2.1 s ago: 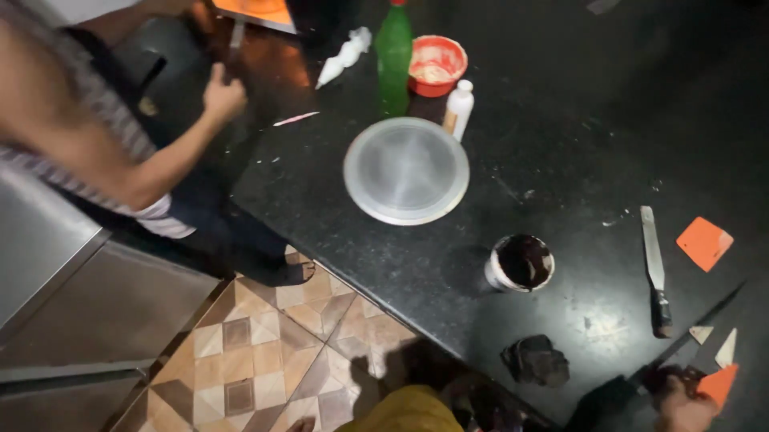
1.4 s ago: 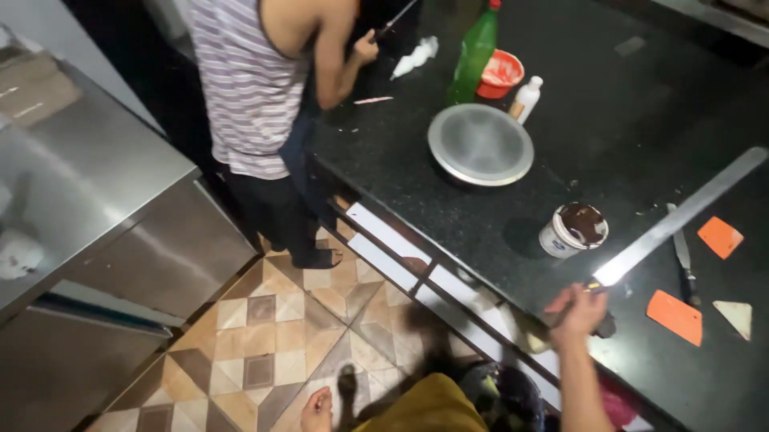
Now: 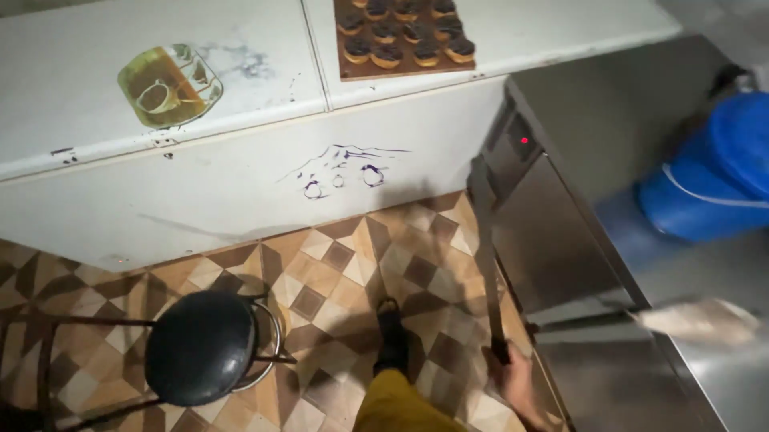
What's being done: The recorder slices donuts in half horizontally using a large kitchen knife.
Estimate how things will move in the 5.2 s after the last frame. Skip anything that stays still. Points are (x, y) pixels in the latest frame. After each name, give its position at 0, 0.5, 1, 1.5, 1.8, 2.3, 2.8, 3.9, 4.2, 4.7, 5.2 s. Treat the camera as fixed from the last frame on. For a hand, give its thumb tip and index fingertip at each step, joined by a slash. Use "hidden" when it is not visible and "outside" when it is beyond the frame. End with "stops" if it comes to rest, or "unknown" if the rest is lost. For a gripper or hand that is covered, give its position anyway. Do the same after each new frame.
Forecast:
long kitchen knife with dark handle: (490, 282) (391, 134) (349, 73) (310, 61) (271, 68) (265, 68) (265, 79) (267, 93) stops
chocolate-glazed donut: (357, 49) (357, 49) (298, 73) (264, 42) (236, 41) (228, 31) (213, 27) (222, 53) (220, 50) (221, 79) (222, 86)
left hand: (342, 407)/(344, 385) (294, 154)/(284, 139) (302, 102)/(300, 75) (266, 51)/(271, 64) (238, 57)/(241, 68) (236, 49)/(231, 56) (217, 42)/(222, 59) (208, 66)/(220, 80) (206, 66)/(215, 78) (211, 94)/(205, 101) (207, 102)/(193, 112)
right hand: (486, 352)/(488, 352) (383, 165)/(383, 169) (361, 91)/(361, 98) (323, 76)/(321, 71) (297, 76)/(293, 74) (291, 76)/(287, 73) (285, 83)/(280, 80) (278, 86)/(276, 100) stops

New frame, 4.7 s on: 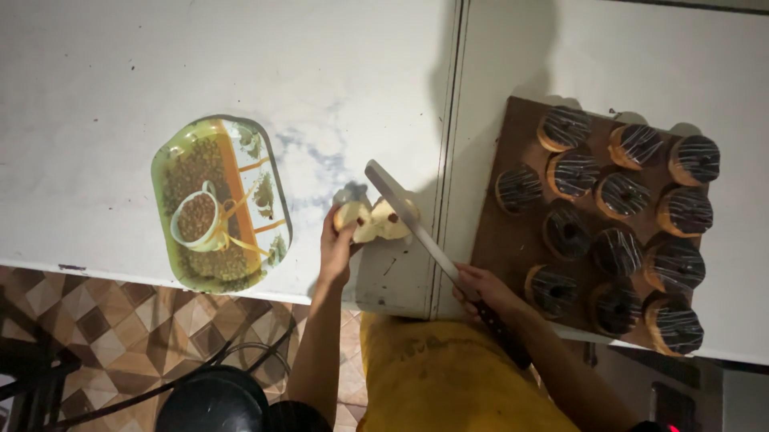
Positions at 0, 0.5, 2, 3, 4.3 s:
long kitchen knife with dark handle: (437, 254) (438, 257) (488, 241) (455, 241) (456, 254)
chocolate-glazed donut: (552, 292) (552, 292) (451, 202) (437, 198) (413, 195)
left hand: (352, 223)/(340, 205) (344, 232)/(320, 221) (426, 205)/(437, 196) (429, 203)/(414, 169) (403, 188)/(405, 181)
right hand: (462, 271)/(447, 265) (460, 276)/(447, 268) (521, 309)/(517, 280) (482, 290)/(475, 264) (475, 285)/(469, 260)

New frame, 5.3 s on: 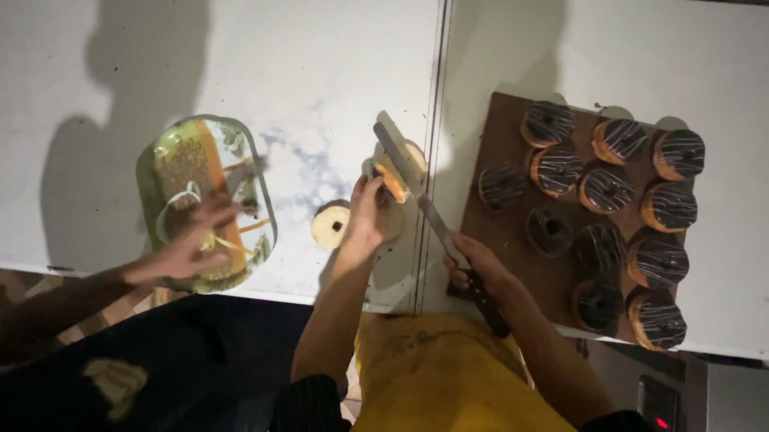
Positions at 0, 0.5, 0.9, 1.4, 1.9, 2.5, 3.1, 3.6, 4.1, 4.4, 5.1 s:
long kitchen knife with dark handle: (437, 224) (437, 238) (469, 228) (505, 239) (541, 233) (505, 250) (511, 236) (507, 240) (506, 240) (509, 242) (498, 246)
chocolate-glazed donut: (501, 187) (501, 187) (501, 187) (501, 187) (496, 183) (440, 208) (461, 251) (461, 251) (461, 251) (461, 251) (453, 254)
left hand: (378, 179)/(372, 171) (364, 201)/(362, 189) (419, 210)/(398, 171) (457, 223)/(445, 181) (510, 219)/(519, 161) (448, 206)/(447, 194) (397, 196)/(403, 189) (369, 175)/(369, 176) (372, 163)/(369, 160) (372, 160)/(377, 159) (466, 282)/(481, 236)
right hand: (455, 236)/(439, 239) (450, 259)/(439, 243) (485, 269)/(478, 249) (514, 276)/(509, 256) (547, 272)/(542, 254) (515, 287)/(513, 266) (521, 287)/(517, 264) (518, 287)/(514, 265) (518, 289)/(513, 262) (520, 289)/(516, 263) (512, 289)/(506, 264)

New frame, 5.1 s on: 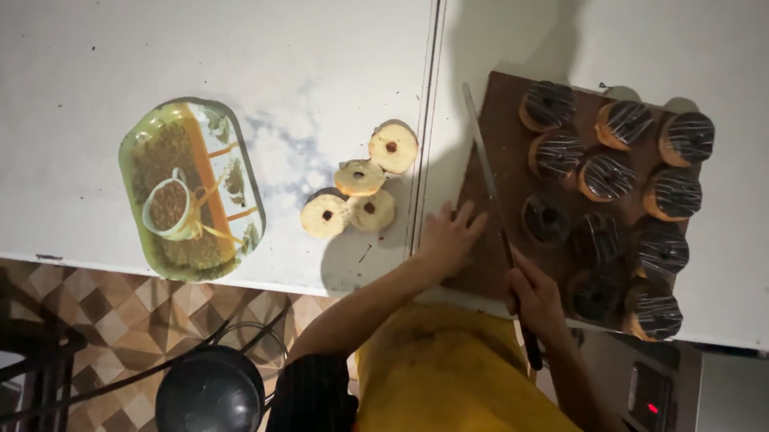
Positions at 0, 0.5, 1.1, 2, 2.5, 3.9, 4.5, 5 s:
long kitchen knife with dark handle: (500, 226) (474, 238) (451, 225) (448, 236) (443, 238) (446, 183) (480, 192) (627, 244)
chocolate-glazed donut: (454, 235) (416, 178) (422, 167) (405, 162) (396, 168) (410, 103) (415, 112) (415, 112)
chocolate-glazed donut: (546, 220) (546, 220) (546, 220) (546, 220) (546, 220) (546, 220) (546, 220) (575, 218)
left hand: (467, 262)/(482, 215) (408, 187)/(410, 152) (418, 175)/(409, 142) (403, 170)/(396, 143) (395, 173)/(397, 151) (382, 102)/(389, 103) (382, 138)/(353, 115) (553, 244)/(581, 189)
right hand: (514, 270)/(508, 244) (498, 287)/(493, 259) (483, 286)/(480, 255) (488, 298)/(484, 267) (479, 289)/(473, 260) (462, 192)/(449, 198) (496, 209)/(477, 205) (628, 290)/(611, 268)

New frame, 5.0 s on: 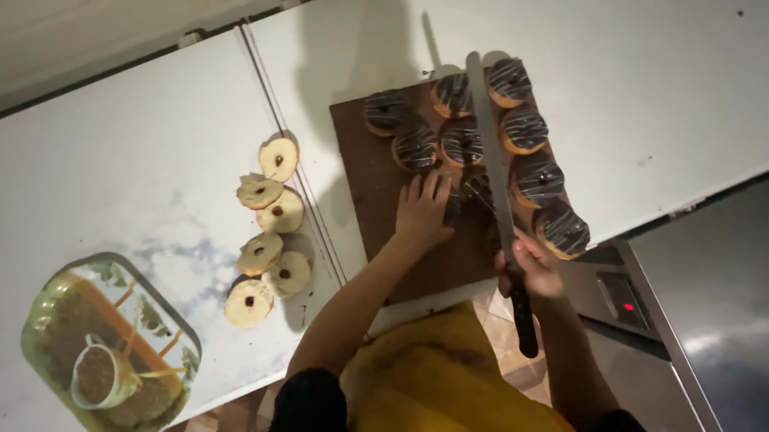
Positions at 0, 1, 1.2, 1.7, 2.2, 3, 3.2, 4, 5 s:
long kitchen knife with dark handle: (500, 204) (356, 266) (357, 270) (358, 279) (355, 277) (343, 263) (364, 281) (396, 280) (546, 253)
chocolate-glazed donut: (440, 206) (297, 217) (295, 220) (288, 228) (272, 224) (327, 246) (311, 254) (328, 238) (314, 243)
chocolate-glazed donut: (497, 244) (497, 244) (497, 244) (497, 244) (497, 244) (497, 244) (497, 244) (497, 244) (516, 237)
left hand: (449, 231)/(443, 176) (283, 225)/(272, 200) (278, 226)/(272, 200) (283, 236)/(265, 207) (280, 235)/(255, 211) (311, 263)/(301, 237) (281, 269)/(284, 244) (308, 276)/(289, 255) (518, 259)/(538, 238)
right hand: (516, 243)/(501, 229) (413, 312)/(399, 283) (417, 317)/(401, 289) (420, 322)/(404, 295) (406, 312)/(392, 285) (385, 295)/(372, 272) (412, 313)/(400, 290) (416, 283)/(404, 290) (565, 310)/(555, 319)

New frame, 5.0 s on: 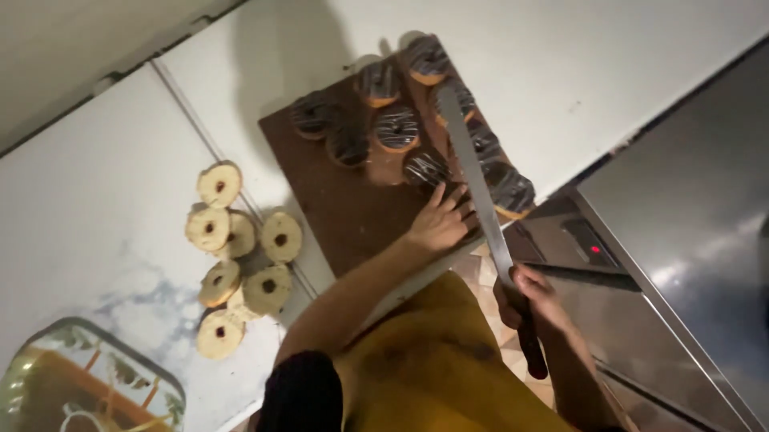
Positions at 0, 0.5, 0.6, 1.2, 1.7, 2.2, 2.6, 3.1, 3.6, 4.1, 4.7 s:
long kitchen knife with dark handle: (490, 228) (453, 245) (417, 258) (365, 289) (371, 283) (373, 270) (387, 245) (396, 240) (358, 192) (336, 198) (360, 184)
chocolate-glazed donut: (457, 220) (396, 222) (354, 225) (292, 241) (307, 238) (318, 236) (303, 197) (296, 198) (332, 238) (336, 245) (350, 246)
left hand: (464, 239)/(477, 215) (401, 240)/(397, 205) (351, 232)/(349, 207) (287, 249)/(270, 226) (306, 250)/(280, 223) (328, 252)/(317, 223) (314, 247)/(306, 236) (311, 205)/(297, 188) (304, 244)/(327, 210) (346, 253)/(323, 224) (343, 254)/(337, 226)
right hand: (518, 280)/(512, 289) (483, 284)/(467, 274) (453, 296)/(438, 276) (415, 320)/(399, 294) (415, 312)/(403, 289) (409, 301)/(398, 277) (426, 284)/(416, 263) (430, 278)/(423, 257) (380, 252)/(374, 228) (367, 267)/(364, 223) (388, 262)/(384, 219)

